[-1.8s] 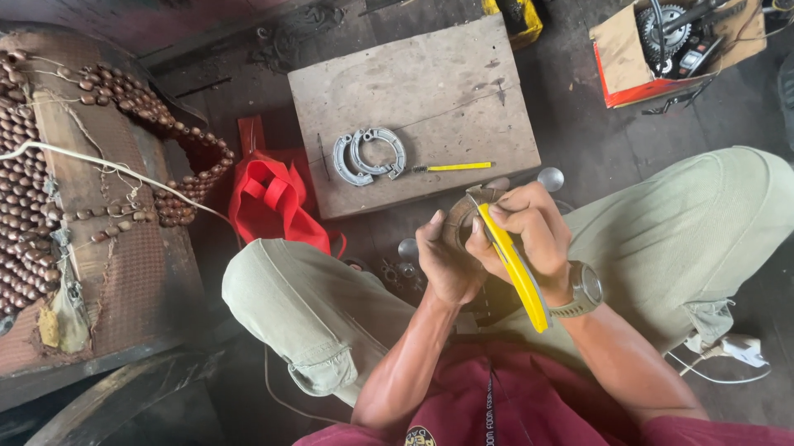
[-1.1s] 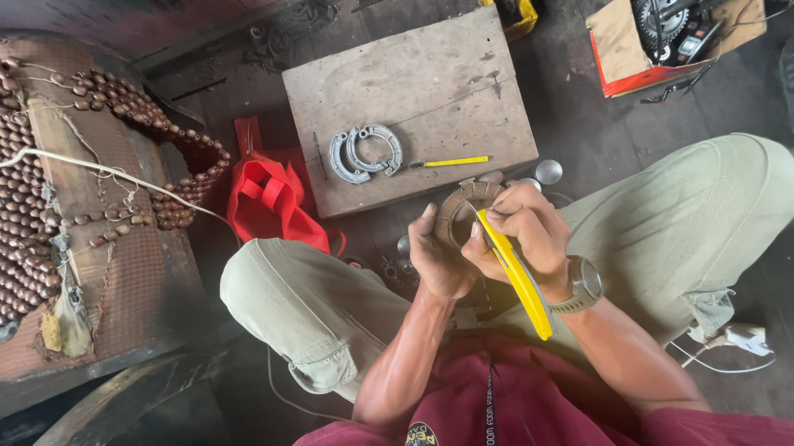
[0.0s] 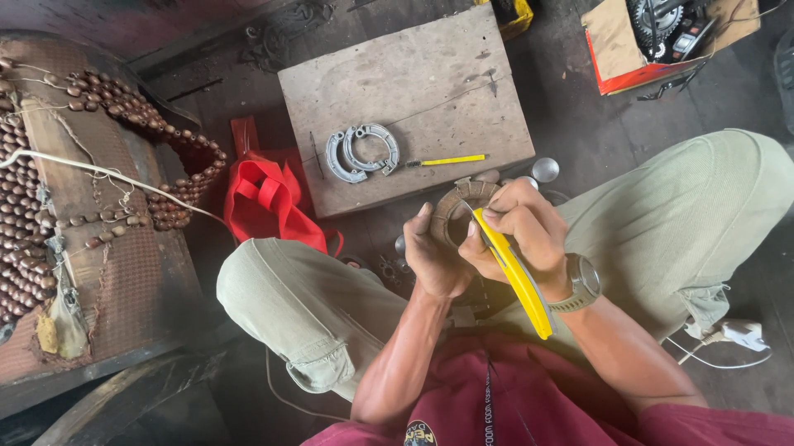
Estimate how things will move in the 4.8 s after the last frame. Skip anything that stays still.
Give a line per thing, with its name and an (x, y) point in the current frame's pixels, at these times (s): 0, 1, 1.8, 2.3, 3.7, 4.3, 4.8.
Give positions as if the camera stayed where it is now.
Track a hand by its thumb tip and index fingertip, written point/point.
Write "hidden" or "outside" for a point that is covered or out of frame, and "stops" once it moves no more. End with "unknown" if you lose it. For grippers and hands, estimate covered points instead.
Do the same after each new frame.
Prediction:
left hand: (415, 209)/(454, 203) (421, 206)/(468, 193) (426, 200)/(473, 205) (419, 204)/(467, 208) (422, 204)/(472, 201) (417, 206)/(468, 204) (416, 204)/(468, 196)

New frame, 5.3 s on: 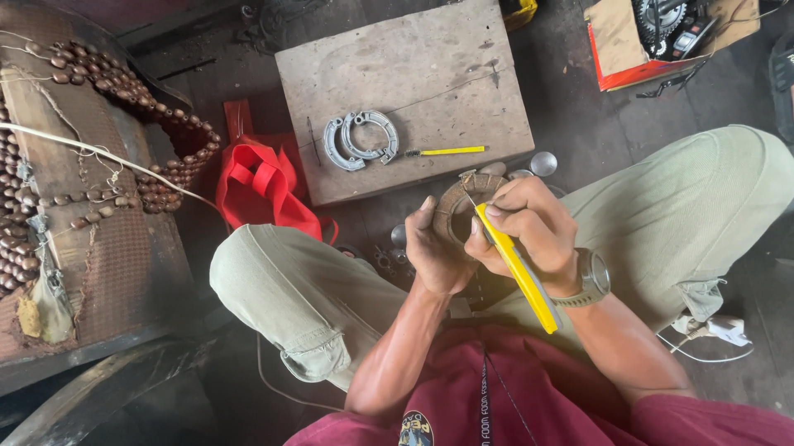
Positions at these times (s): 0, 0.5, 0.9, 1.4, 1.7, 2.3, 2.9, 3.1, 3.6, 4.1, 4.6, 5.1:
yellow utility knife: (516, 265) (525, 265) (519, 257) (515, 258) (517, 258) (518, 258) (517, 256) (519, 257) (527, 259) (522, 264) (528, 255) (593, 253)
left hand: (418, 201)/(471, 188) (423, 198)/(481, 188) (426, 197)/(476, 195) (421, 197)/(474, 194) (426, 193)/(476, 200) (425, 200)/(476, 195) (424, 200)/(473, 191) (424, 198)/(481, 192) (419, 198)/(477, 191) (422, 200)/(473, 199) (428, 197)/(477, 198) (423, 202)/(497, 177)
right hand: (472, 217)/(489, 221) (475, 216)/(495, 217) (477, 210)/(495, 210) (474, 209)/(492, 210) (476, 208)/(494, 210) (476, 209)/(496, 209) (473, 212)/(492, 209) (475, 209)/(494, 208) (475, 213)/(497, 213) (480, 211)/(496, 216) (483, 206)/(503, 204) (547, 203)/(590, 195)

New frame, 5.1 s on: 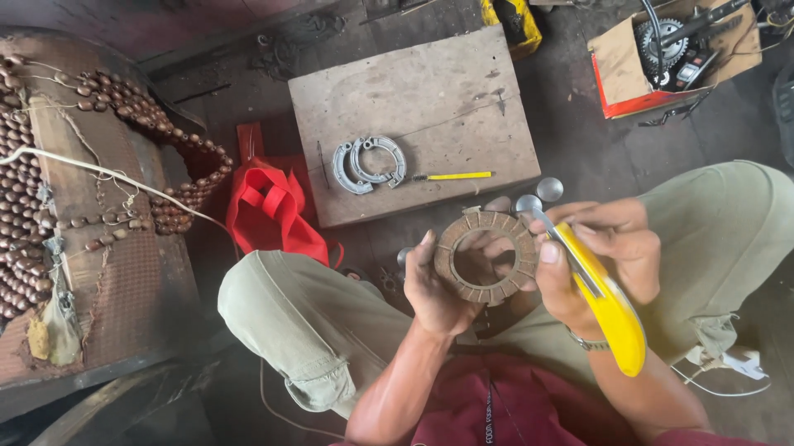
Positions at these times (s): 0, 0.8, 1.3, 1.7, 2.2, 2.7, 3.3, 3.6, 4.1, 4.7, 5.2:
yellow utility knife: (597, 294) (538, 287) (537, 288) (539, 282) (535, 288) (531, 293) (603, 295) (592, 239) (580, 219) (585, 238) (610, 244)
brown clutch friction plate ring: (485, 256) (477, 243) (480, 244) (485, 245) (484, 245) (483, 243) (491, 258) (480, 234) (490, 224) (513, 242) (521, 248)
left hand: (428, 234)/(500, 211) (420, 227)/(469, 230) (424, 226)/(480, 227) (434, 221)/(484, 230) (429, 224)/(483, 228) (426, 217)/(471, 227) (433, 234)/(502, 214) (421, 219)/(476, 207) (450, 207)/(481, 199) (444, 191)/(479, 224) (474, 208)/(506, 216)
right hand: (550, 241)/(592, 236) (472, 249)/(497, 231) (477, 243)/(497, 236) (484, 232)/(503, 231) (484, 237)/(503, 240) (481, 242)/(500, 244) (547, 242)/(586, 239) (544, 190)/(569, 183) (534, 180)/(541, 160) (539, 199)/(553, 168) (560, 202)/(577, 171)

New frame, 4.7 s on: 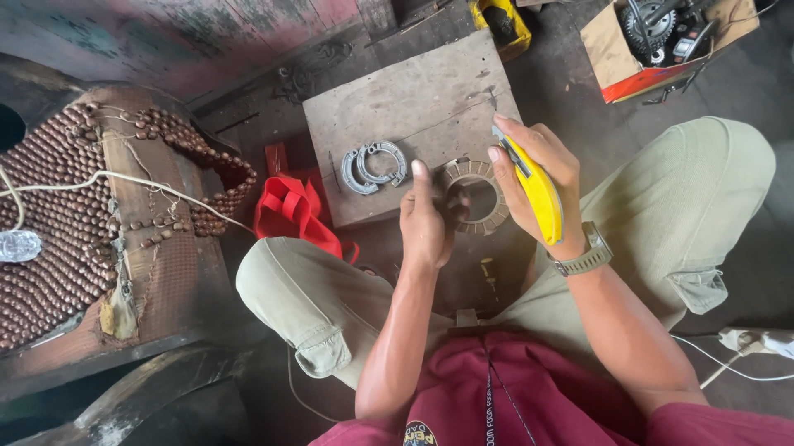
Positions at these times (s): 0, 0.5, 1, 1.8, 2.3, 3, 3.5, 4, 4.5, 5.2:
yellow utility knife: (533, 186) (554, 187) (559, 192) (543, 178) (551, 207) (512, 221) (511, 219) (564, 205) (537, 215) (545, 199)
brown clutch friction plate ring: (474, 198) (481, 202) (483, 206) (468, 193) (453, 202) (445, 210) (445, 211) (447, 214) (447, 210) (441, 193)
left hand: (413, 158)/(446, 186) (437, 169)/(471, 179) (449, 168)/(477, 178) (445, 196)/(471, 171) (405, 190)/(447, 170) (395, 193)/(449, 182) (395, 192)/(446, 186) (396, 193)/(454, 185) (400, 194)/(454, 178) (387, 182)/(439, 161)
right hand: (491, 156)/(495, 124) (507, 155)/(514, 123) (509, 157)/(518, 127) (500, 144)/(505, 120) (498, 174)/(510, 156) (448, 201)/(468, 180) (453, 193)/(471, 176) (490, 196)/(504, 174) (480, 192)/(496, 171) (501, 168)/(523, 152)

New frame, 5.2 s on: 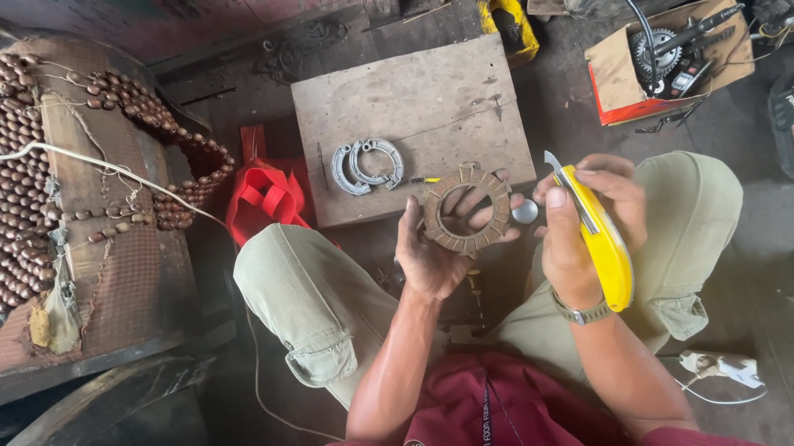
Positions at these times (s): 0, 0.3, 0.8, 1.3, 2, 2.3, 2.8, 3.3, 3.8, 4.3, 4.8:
yellow utility knife: (598, 233) (546, 244) (511, 257) (502, 261) (494, 261) (487, 257) stops
left hand: (407, 192)/(469, 175) (405, 201)/(460, 186) (416, 202)/(471, 183) (416, 194)/(482, 178) (409, 207)/(458, 188) (411, 208)/(462, 189) (413, 208)/(461, 192) (412, 204)/(460, 190) (410, 205)/(456, 192) stops
right hand: (549, 193)/(576, 178) (496, 211)/(521, 187) (466, 223)/(489, 209) (462, 228)/(481, 217) (460, 222)/(476, 221) (455, 215)/(473, 217) stops

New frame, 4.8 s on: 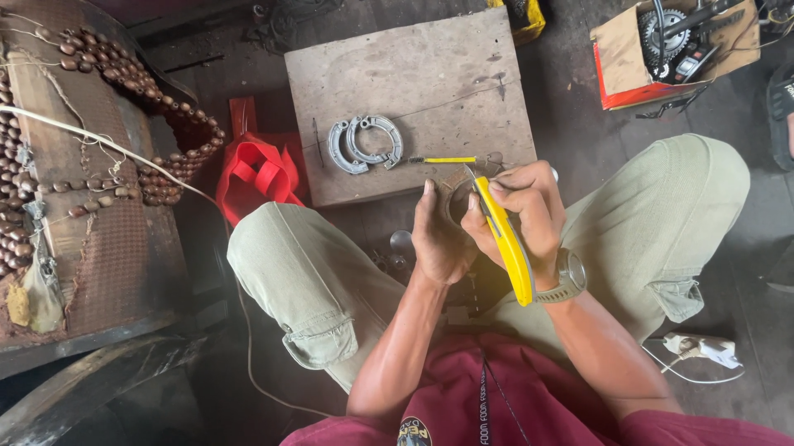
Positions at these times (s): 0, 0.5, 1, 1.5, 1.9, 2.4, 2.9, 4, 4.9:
yellow utility knife: (505, 238) (505, 239) (504, 245) (502, 245) (505, 245) (505, 246) (509, 249) stops

